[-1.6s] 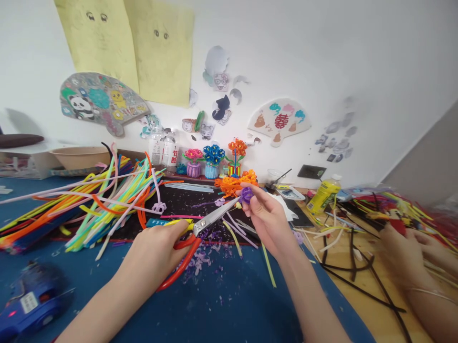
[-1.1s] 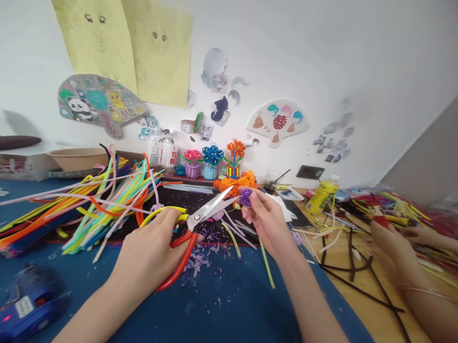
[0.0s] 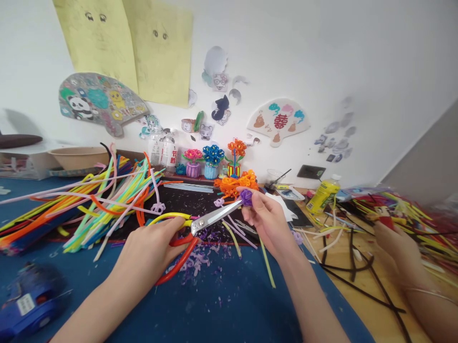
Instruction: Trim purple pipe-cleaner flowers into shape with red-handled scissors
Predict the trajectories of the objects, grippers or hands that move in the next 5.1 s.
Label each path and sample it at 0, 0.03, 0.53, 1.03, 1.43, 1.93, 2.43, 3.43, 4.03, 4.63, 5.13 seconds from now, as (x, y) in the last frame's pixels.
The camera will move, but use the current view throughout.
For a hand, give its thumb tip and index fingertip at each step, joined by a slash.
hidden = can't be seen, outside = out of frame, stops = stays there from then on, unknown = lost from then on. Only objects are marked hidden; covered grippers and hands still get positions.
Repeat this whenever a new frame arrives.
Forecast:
red and yellow handled scissors: (196, 226) (196, 226) (197, 227) (194, 217) (198, 226) (197, 228) (198, 228) (196, 225) (195, 225) (194, 224) (196, 228)
dark purple pipe-cleaner flower: (246, 197) (246, 197) (246, 197) (245, 201) (244, 203) (244, 202) (245, 202) (243, 202) (245, 207) (242, 204) (241, 200)
left hand: (187, 237)/(184, 233) (187, 237)/(185, 233) (188, 237)/(180, 242) (192, 234)/(180, 234) (189, 239)/(182, 237) (192, 240)/(183, 238) (195, 241)/(180, 246) (186, 235)/(180, 226) (177, 236)/(179, 228) (183, 236)/(179, 231) (187, 239)/(180, 239)
right hand: (254, 193)/(239, 193) (254, 193)/(239, 192) (254, 193)/(239, 192) (250, 192)/(243, 204) (247, 192)/(244, 209) (248, 193)/(242, 205) (249, 192)/(242, 205) (246, 192)/(244, 211) (245, 195)/(247, 223) (246, 194)/(243, 209) (249, 194)/(241, 192)

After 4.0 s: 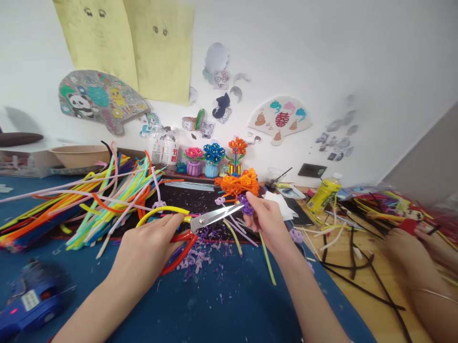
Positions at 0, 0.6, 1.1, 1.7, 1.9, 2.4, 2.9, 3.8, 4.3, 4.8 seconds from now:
red and yellow handled scissors: (196, 223) (195, 222) (198, 226) (198, 227) (197, 225) (185, 212) (155, 198) (180, 217) (185, 222) (188, 226)
dark purple pipe-cleaner flower: (246, 205) (243, 202) (242, 198) (245, 196) (242, 193) (248, 189) (233, 203) (239, 198) (248, 195) (250, 194)
left hand: (179, 234)/(180, 226) (184, 234)/(180, 229) (188, 236)/(182, 237) (188, 238)/(183, 239) (191, 237)/(184, 233) (194, 225)/(183, 229) (184, 212)/(173, 217) (185, 227)/(171, 217) (184, 233)/(171, 228) (189, 237)/(173, 236)
right hand: (247, 193)/(248, 221) (248, 192)/(245, 207) (251, 193)/(243, 190) (254, 194)/(240, 191) (251, 193)/(239, 187) (256, 191)/(247, 182) (241, 212)/(232, 194) (243, 207)/(238, 190) (252, 203)/(245, 188) (256, 200)/(248, 187)

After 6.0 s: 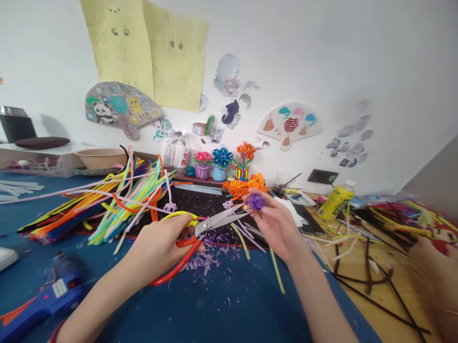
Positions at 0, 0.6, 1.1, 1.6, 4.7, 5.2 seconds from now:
red and yellow handled scissors: (200, 229) (200, 230) (199, 224) (173, 197) (163, 201) (162, 199)
dark purple pipe-cleaner flower: (255, 201) (256, 201) (256, 200) (242, 207) hidden hidden
left hand: (200, 244)/(187, 238) (199, 244)/(191, 237) (200, 238)/(186, 241) (187, 205)/(195, 224) (190, 217)/(187, 226) (190, 217)/(186, 228)
right hand: (261, 209)/(254, 193) (261, 209)/(255, 193) (260, 206)/(254, 192) (247, 213)/(240, 198) unknown

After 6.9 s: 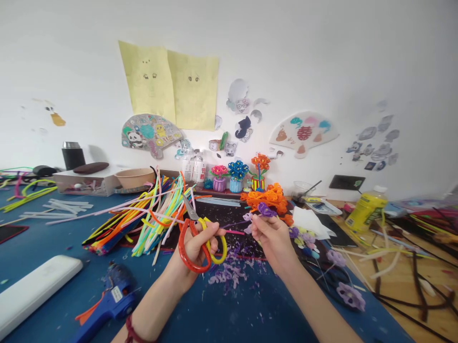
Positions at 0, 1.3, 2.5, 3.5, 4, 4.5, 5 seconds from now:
red and yellow handled scissors: (193, 216) (228, 236) stops
dark purple pipe-cleaner flower: (266, 210) (288, 203) stops
left hand: (221, 223)/(219, 233) (227, 243)/(217, 247) (226, 243)/(218, 240) (228, 248)/(219, 250) (226, 247)/(219, 247) (226, 244)/(216, 242) (225, 243)/(215, 246)
right hand: (254, 218)/(256, 223) (278, 205)/(277, 209) (279, 203)/(278, 209) (280, 205)/(280, 210) stops

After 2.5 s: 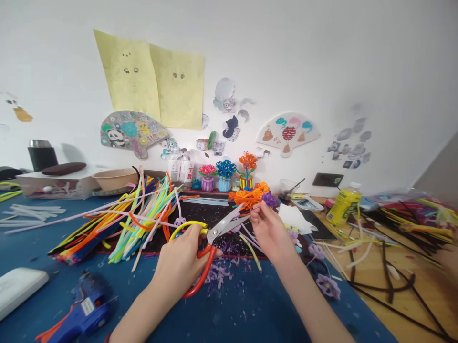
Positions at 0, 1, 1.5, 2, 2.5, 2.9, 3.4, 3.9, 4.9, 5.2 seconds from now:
left hand: (210, 244)/(202, 241) (212, 249)/(203, 252) (210, 248)/(203, 248) (210, 245)/(201, 244) (209, 244)/(199, 248) (211, 247)/(200, 249) (212, 249)/(199, 253) (207, 243)/(199, 245) (210, 246)/(201, 248) (212, 250)/(204, 248)

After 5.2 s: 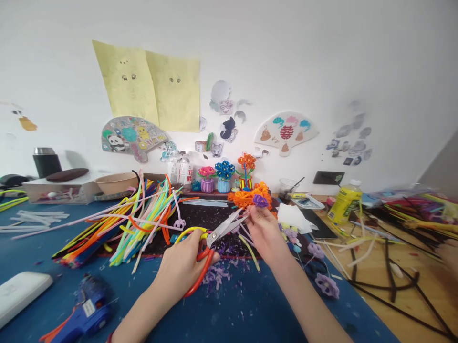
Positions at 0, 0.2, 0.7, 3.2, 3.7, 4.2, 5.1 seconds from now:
red and yellow handled scissors: (211, 239) (211, 240) (212, 241) (205, 240) (205, 237) (196, 233) (196, 228)
dark purple pipe-cleaner flower: (260, 201) (259, 202) (260, 201) (224, 221) (224, 221) (224, 221) hidden
left hand: (210, 251)/(202, 249) (209, 250)/(202, 249) (212, 253)/(200, 253) (221, 251)/(214, 260) (220, 249)/(213, 258) (215, 239)/(207, 253) (210, 235)/(203, 245)

